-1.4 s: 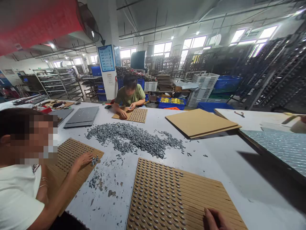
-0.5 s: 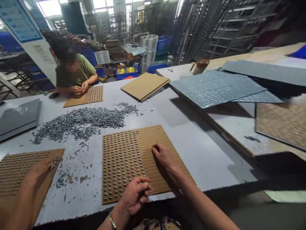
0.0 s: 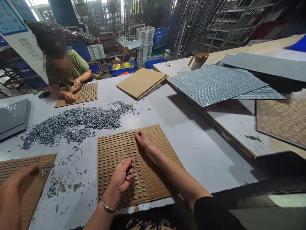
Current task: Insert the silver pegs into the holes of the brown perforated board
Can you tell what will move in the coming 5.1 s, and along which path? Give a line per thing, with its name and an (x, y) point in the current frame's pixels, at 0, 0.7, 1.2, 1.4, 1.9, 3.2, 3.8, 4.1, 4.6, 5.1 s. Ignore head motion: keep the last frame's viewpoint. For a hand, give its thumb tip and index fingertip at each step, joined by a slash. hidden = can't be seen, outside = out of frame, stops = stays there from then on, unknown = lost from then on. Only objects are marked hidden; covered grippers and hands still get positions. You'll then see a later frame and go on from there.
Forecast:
handful of silver pegs: (128, 171) (130, 164) (130, 166) (126, 168) (125, 170) (130, 173) (130, 172) (129, 172) (128, 173) (126, 173)
left hand: (132, 160)/(133, 163) (133, 153)/(133, 155) (131, 152)/(132, 158) (129, 154)/(132, 158) (128, 158)/(130, 160) (127, 157)/(132, 167) (132, 160)/(134, 163) (135, 162)/(134, 166) (131, 161)/(132, 163) (128, 160)/(129, 163)
right hand: (137, 134)/(136, 138) (134, 154)/(131, 156) (133, 157)/(132, 158) (139, 144)/(138, 143) (137, 138)/(136, 141) (131, 166)/(130, 168) (136, 158)/(134, 160) (138, 163)/(136, 164) (137, 140)/(135, 141) (138, 138)/(138, 139)

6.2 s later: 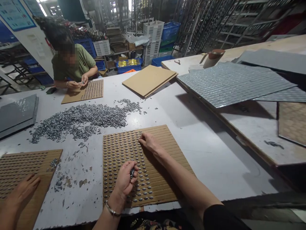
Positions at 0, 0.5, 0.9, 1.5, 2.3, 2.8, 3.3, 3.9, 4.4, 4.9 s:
handful of silver pegs: (132, 173) (138, 179) (138, 177) (136, 179) (136, 179) (133, 175) (137, 170) (135, 174) (140, 176) (135, 177)
left hand: (135, 161)/(135, 164) (135, 162)/(140, 162) (140, 164)/(143, 168) (140, 168)/(144, 167) (141, 169)/(140, 167) (137, 165)/(136, 163) (139, 161)/(140, 160) (134, 162)/(138, 161) (141, 163)/(146, 165) (135, 164)/(139, 165)
right hand: (140, 139)/(141, 141) (140, 175)/(136, 175) (149, 154)/(148, 156) (144, 143)/(142, 143) (142, 141)/(142, 143) (143, 144)/(142, 145) (147, 149)/(148, 153) (143, 149)/(142, 147) (148, 161)/(145, 160) (147, 148)/(144, 148)

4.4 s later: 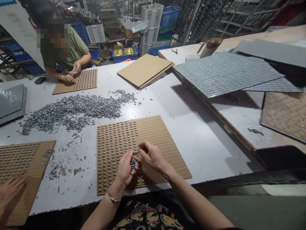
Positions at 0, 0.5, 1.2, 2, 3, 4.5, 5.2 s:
handful of silver pegs: (132, 163) (127, 164) (127, 163) (132, 168) (128, 165) (136, 169) (132, 168)
left hand: (133, 151)/(138, 153) (127, 152)/(131, 154) (127, 151)/(131, 153) (136, 155)/(137, 160) (132, 154)/(132, 154) (134, 154)/(140, 157) (135, 157)/(136, 160)
right hand: (140, 149)/(137, 148) (140, 138)/(137, 138) (140, 137)/(138, 137) (137, 157)/(137, 158) (140, 139)/(138, 139) (138, 165)/(136, 167) (142, 145)/(140, 145)

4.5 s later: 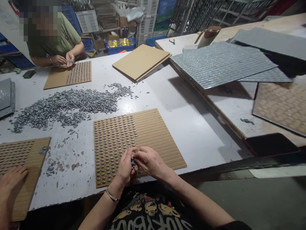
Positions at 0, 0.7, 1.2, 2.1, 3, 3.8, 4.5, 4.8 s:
handful of silver pegs: (133, 162) (129, 162) (132, 164) hidden (131, 164) (133, 170) (128, 167) (129, 165)
left hand: (131, 147)/(137, 150) (132, 151)/(133, 153) (129, 148)/(135, 148) (138, 157)/(135, 162) (128, 149)/(135, 150) (135, 157)/(136, 163) (133, 159)/(133, 156) (130, 156)/(134, 156)
right hand: (135, 158)/(133, 160) (139, 138)/(136, 139) (134, 159)/(130, 159) (139, 158)/(139, 160) (135, 159)/(132, 159) (138, 160)/(137, 161) (140, 143)/(139, 144) (139, 143)/(139, 145)

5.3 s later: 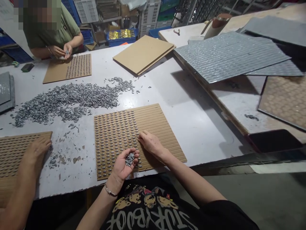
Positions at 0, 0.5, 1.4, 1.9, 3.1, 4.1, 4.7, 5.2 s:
handful of silver pegs: (130, 160) (133, 163) (132, 168) (130, 167) hidden hidden (131, 162) (129, 170)
left hand: (131, 150)/(134, 150) (134, 152)/(139, 149) (137, 157)/(137, 159) (133, 154)/(135, 157) (138, 160)/(144, 161) (136, 156)/(137, 158) (140, 159)/(138, 161) (133, 157)/(132, 158)
right hand: (139, 138)/(140, 140) (140, 158)/(139, 159) (143, 150)/(144, 154) (142, 142)/(141, 140) (139, 161)/(140, 164) (142, 145)/(142, 141) (141, 156)/(141, 160) (144, 148)/(142, 149)

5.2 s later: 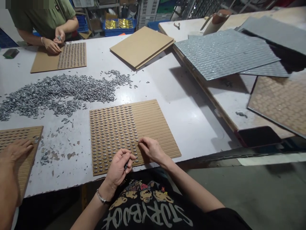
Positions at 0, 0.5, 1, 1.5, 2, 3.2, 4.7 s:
handful of silver pegs: (126, 165) (126, 164) (129, 158) (126, 164) (124, 164) (127, 166) (129, 165)
left hand: (130, 153)/(129, 153) (131, 152)/(131, 152) (138, 156)/(136, 156) (130, 153)/(131, 151) (129, 154)/(129, 152) (131, 155)/(131, 156) (126, 154)/(134, 151)
right hand: (141, 143)/(139, 144) (140, 142)/(139, 142) (140, 156)/(138, 157) (145, 145)/(142, 144) (140, 145)/(140, 147) (141, 149)/(141, 147) (139, 167)/(135, 166)

